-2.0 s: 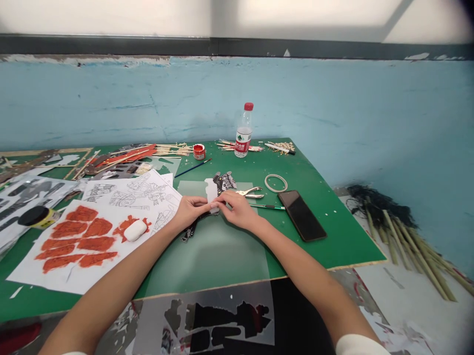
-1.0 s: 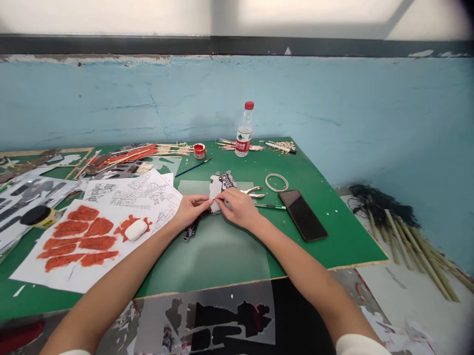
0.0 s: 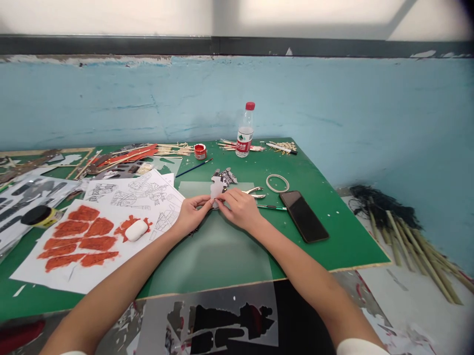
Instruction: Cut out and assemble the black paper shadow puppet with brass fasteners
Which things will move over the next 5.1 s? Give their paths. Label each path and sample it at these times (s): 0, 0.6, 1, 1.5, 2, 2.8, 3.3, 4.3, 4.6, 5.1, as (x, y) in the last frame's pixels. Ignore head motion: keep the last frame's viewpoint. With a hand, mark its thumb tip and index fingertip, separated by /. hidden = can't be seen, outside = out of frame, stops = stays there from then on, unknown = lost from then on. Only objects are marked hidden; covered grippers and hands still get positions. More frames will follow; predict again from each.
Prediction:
right hand: (218, 201)/(218, 200) (219, 200)/(219, 200) (219, 200)/(222, 185) (219, 202)/(217, 188) (219, 203)/(217, 189) (220, 202)/(220, 200) (220, 204)/(220, 202) (219, 206)/(219, 205) stops

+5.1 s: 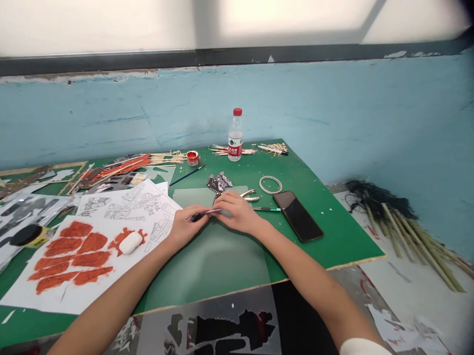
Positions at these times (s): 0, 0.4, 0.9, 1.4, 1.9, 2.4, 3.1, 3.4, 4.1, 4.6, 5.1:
black paper shadow puppet: (215, 205) (215, 204) (214, 206) (216, 206) (216, 206) (217, 207) (218, 208) (219, 209) (219, 207) (220, 214) (217, 218)
left hand: (208, 214)/(212, 212) (198, 214)/(212, 204) (198, 211)/(202, 202) (200, 215)/(211, 206) (213, 229)/(218, 219) (217, 240)/(224, 232) (212, 231)/(221, 225) (214, 237)/(223, 229) (206, 221)/(215, 211) (207, 221)/(219, 212) (205, 213)/(210, 201)
right hand: (213, 213)/(211, 213) (220, 221)/(214, 216) (214, 229)/(214, 229) (228, 210)/(218, 207) (221, 213)/(216, 208) (224, 210)/(221, 210) (222, 214)/(217, 206) (222, 214)/(217, 206) (224, 212)/(220, 201) (223, 210)/(217, 205) (217, 213)/(215, 209)

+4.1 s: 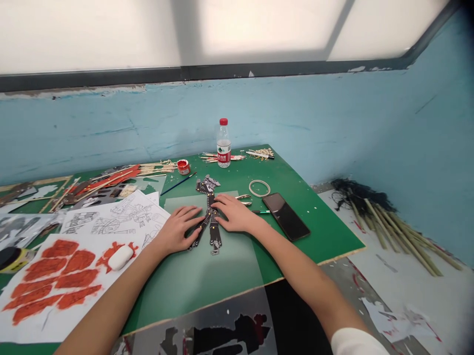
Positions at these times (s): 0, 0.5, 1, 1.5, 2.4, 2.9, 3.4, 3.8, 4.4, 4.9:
black paper shadow puppet: (211, 214) (212, 220) (209, 225) (206, 231) (218, 238) (218, 240) (217, 239) (225, 237) (224, 219) (219, 221)
left hand: (198, 228)/(207, 218) (199, 229)/(210, 218) (197, 221)/(202, 208) (196, 217)/(201, 203) (194, 220)/(198, 213) (194, 219)/(199, 206) (196, 222)/(200, 210) (197, 229)/(205, 222) (195, 221)/(199, 209) (194, 212)/(194, 209)
right hand: (216, 218)/(211, 207) (215, 216)/(208, 212) (209, 219)/(207, 216) (203, 229)/(201, 216) (206, 219)/(206, 207) (205, 221)/(202, 212) (205, 221)/(203, 211) (207, 220)/(204, 219) (222, 219)/(220, 206) (212, 222)/(214, 210)

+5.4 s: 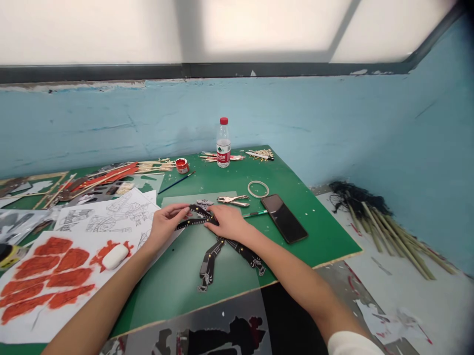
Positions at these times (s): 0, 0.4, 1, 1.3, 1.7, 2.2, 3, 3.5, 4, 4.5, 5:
black paper shadow puppet: (214, 222) (216, 228) (217, 231) (204, 223) (202, 228) (203, 230) (207, 228) (210, 229) stops
left hand: (190, 209)/(189, 207) (178, 208)/(184, 211) (193, 223)/(202, 213) (188, 214)/(191, 203) (194, 220)/(194, 204) (196, 224)/(196, 205) (184, 219)/(192, 205) (187, 227)/(199, 212) (176, 212)/(186, 207) (203, 253)/(190, 240) (205, 252)/(195, 243)
right hand: (205, 224)/(207, 210) (209, 231)/(203, 226) (222, 217)/(215, 218) (220, 224)/(213, 221) (216, 237)/(206, 237) (211, 228)/(208, 230) (209, 224)/(206, 218) (213, 220)/(208, 219) (215, 205)/(220, 214) (210, 218)/(212, 212) (213, 212)/(214, 207)

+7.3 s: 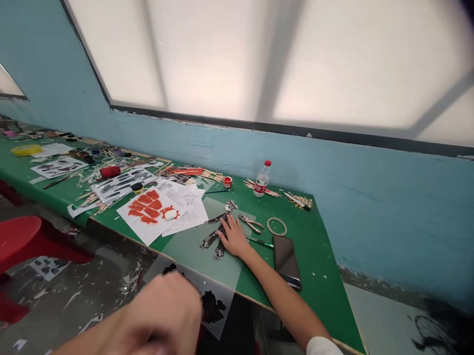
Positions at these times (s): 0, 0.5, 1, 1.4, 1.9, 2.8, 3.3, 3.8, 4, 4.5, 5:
black paper shadow puppet: (221, 226) (223, 226) (226, 226) (227, 227) (231, 229) stops
green pen: (260, 243) (260, 243) (260, 243) (260, 243) (260, 243) (253, 245) (252, 237) (241, 213) (243, 216) (230, 233) (230, 232)
left hand: (190, 299)/(195, 298) (208, 225)/(204, 220) (210, 224)/(211, 224) (213, 230)/(215, 227) (215, 231)/(217, 225) (216, 234)/(224, 229) (222, 238)/(227, 233) (219, 238)/(225, 233) (218, 239)/(225, 234) (216, 238)/(223, 233) (213, 236)/(220, 237)
right hand: (219, 232)/(221, 220) (224, 229)/(221, 225) (227, 229)/(224, 226) (230, 226)/(227, 227) (230, 226)/(227, 227) (255, 241)/(260, 235) (254, 245)/(254, 236) (235, 211)/(237, 215) (235, 217)/(237, 219) (229, 235)/(226, 227) (229, 233)/(227, 227)

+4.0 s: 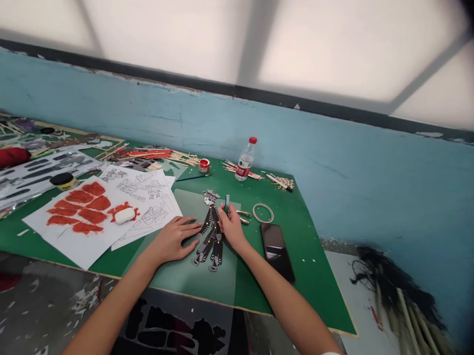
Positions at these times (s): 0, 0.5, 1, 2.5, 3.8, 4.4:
green pen: (227, 207) (211, 228) (211, 227) (219, 214) (238, 212) (226, 223)
left hand: (197, 239)/(205, 231) (194, 238)/(202, 231) (190, 236)/(199, 236) (203, 226)/(209, 223) (202, 227)/(204, 227) (195, 224)/(197, 225)
right hand: (218, 210)/(219, 211) (211, 231)/(206, 221) (210, 229)/(207, 221) (210, 221)/(212, 226) (228, 204)/(228, 221) (218, 208)/(212, 228)

